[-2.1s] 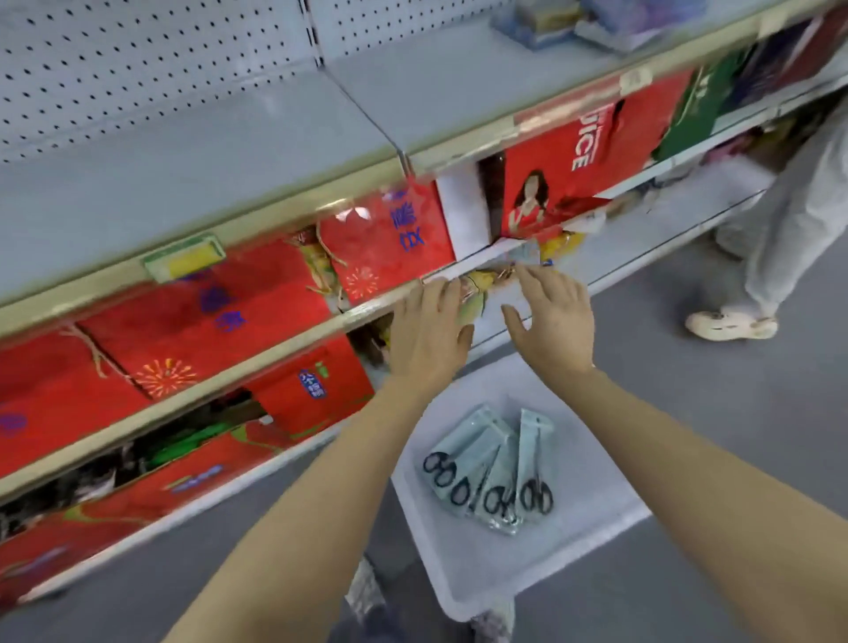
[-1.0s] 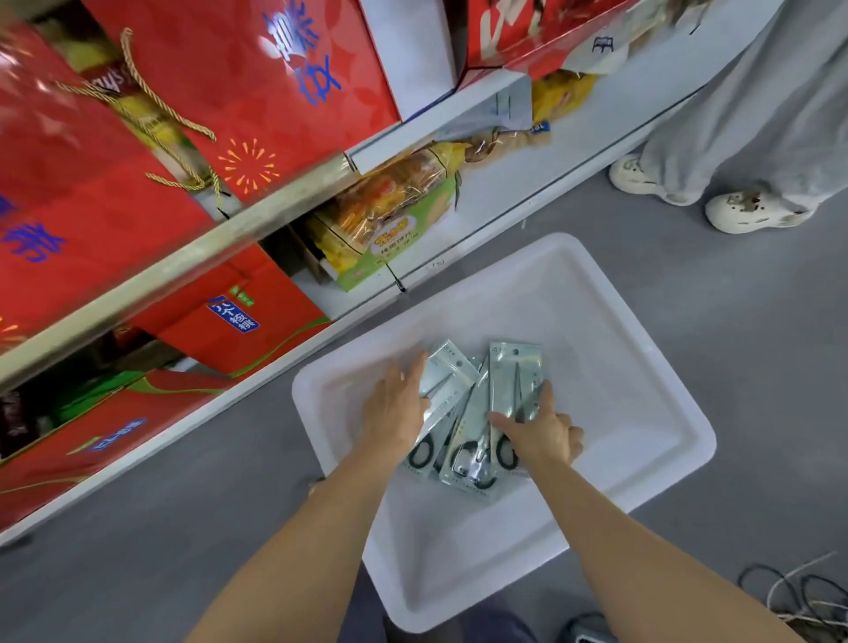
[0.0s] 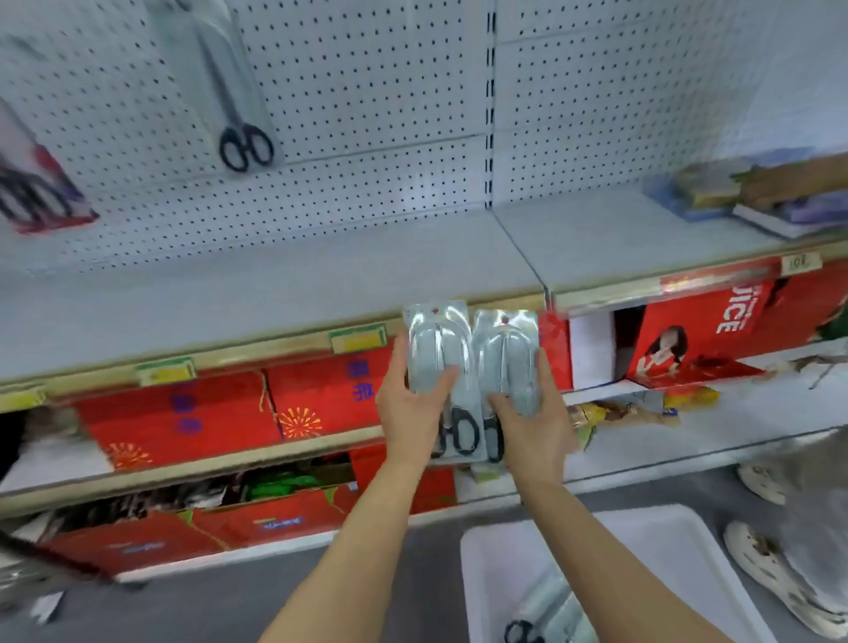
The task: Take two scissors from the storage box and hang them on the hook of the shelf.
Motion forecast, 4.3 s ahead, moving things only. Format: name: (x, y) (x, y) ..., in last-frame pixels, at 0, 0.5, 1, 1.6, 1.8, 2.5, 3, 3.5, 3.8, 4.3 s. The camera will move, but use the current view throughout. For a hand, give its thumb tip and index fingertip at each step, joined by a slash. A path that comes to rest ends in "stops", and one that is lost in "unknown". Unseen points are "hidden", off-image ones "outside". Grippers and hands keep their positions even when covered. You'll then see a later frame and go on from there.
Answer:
black scissors in pale blue pack: (443, 379) (285, 208) (246, 110) (244, 118) (244, 114) hidden hidden hidden hidden hidden
black scissors in pale blue pack: (507, 382) (363, 191) (284, 102) (261, 105) (248, 104) (216, 93) (221, 87) (205, 76) stops
left hand: (457, 366)/(407, 325) (266, 169)/(175, 108) (217, 56)/outside (221, 68)/(143, 19) (224, 79)/(154, 26) (212, 35)/outside (217, 57)/outside (210, 81)/outside (359, 186)/(331, 104) (552, 531)/(557, 485)
right hand: (493, 390)/(541, 347) (352, 197)/(407, 133) (273, 110)/(322, 32) (252, 113)/(292, 39) (244, 114)/(282, 39) (206, 104)/(243, 43) (217, 107)/(246, 52) (275, 100)/(297, 34) (412, 179)/(429, 111) (612, 482)/(632, 442)

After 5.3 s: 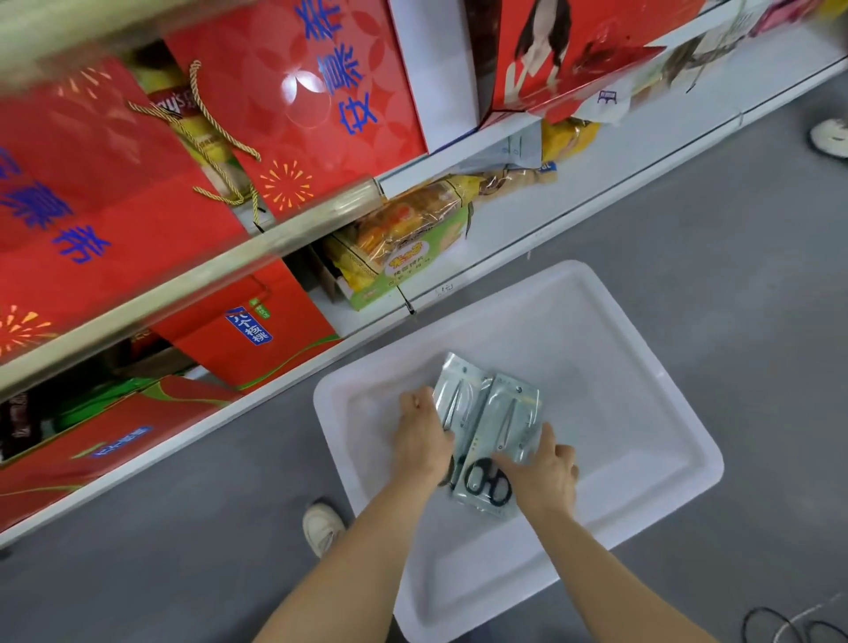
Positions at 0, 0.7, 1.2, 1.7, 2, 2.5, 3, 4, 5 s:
black scissors in pale blue pack: (453, 411) (426, 442) (311, 384) hidden hidden hidden hidden hidden hidden
black scissors in pale blue pack: (500, 440) (505, 446) (465, 360) hidden hidden hidden hidden hidden hidden
left hand: (446, 430)/(432, 404) (424, 436)/(407, 367) (342, 366)/(265, 295) unknown
right hand: (495, 450)/(541, 423) (532, 451)/(535, 436) (500, 360)/(501, 308) unknown

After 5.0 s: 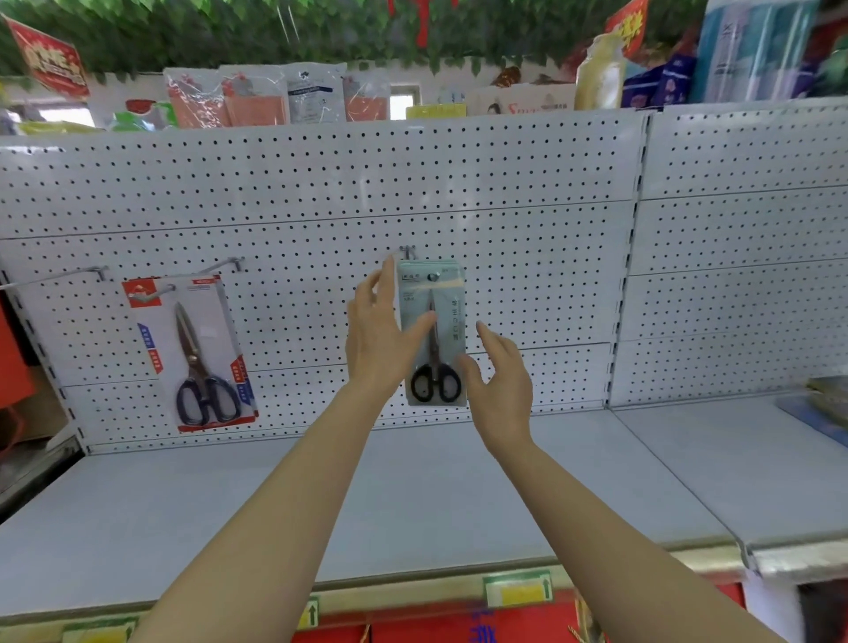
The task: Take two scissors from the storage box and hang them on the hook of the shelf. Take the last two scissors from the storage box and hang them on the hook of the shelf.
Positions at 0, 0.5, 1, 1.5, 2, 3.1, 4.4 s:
black scissors in pale blue pack: hidden hidden outside outside outside outside (451, 351)
black scissors in pale blue pack: hidden hidden outside outside outside outside (561, 385)
left hand: (433, 310)/(388, 252) (580, 420)/(556, 342) outside outside outside outside (469, 340)/(408, 292)
right hand: (465, 352)/(480, 320) (623, 437)/(663, 375) outside outside outside outside (520, 401)/(610, 329)

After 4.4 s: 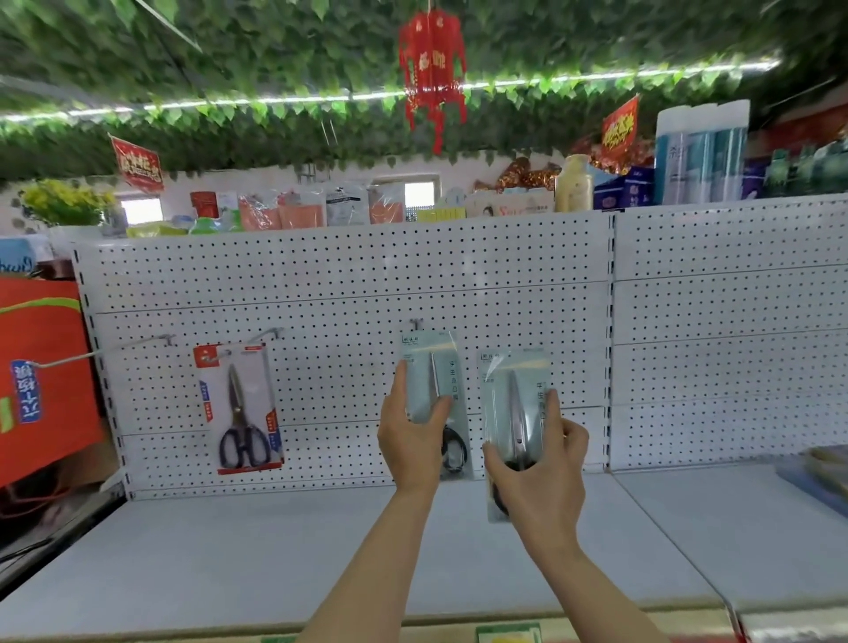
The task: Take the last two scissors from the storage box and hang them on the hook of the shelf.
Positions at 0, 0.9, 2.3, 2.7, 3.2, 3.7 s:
black scissors in pale blue pack: (517, 431) (483, 410) (431, 397) stops
left hand: (451, 395)/(405, 358) (444, 389)/(406, 362) (418, 393)/(401, 357) (415, 397)/(399, 357) (422, 397)/(398, 368) (423, 399)/(398, 374)
right hand: (489, 445)/(556, 388) (460, 427)/(516, 371) (417, 411)/(460, 370) (419, 413)/(457, 373) (423, 412)/(462, 375) (429, 423)/(456, 381)

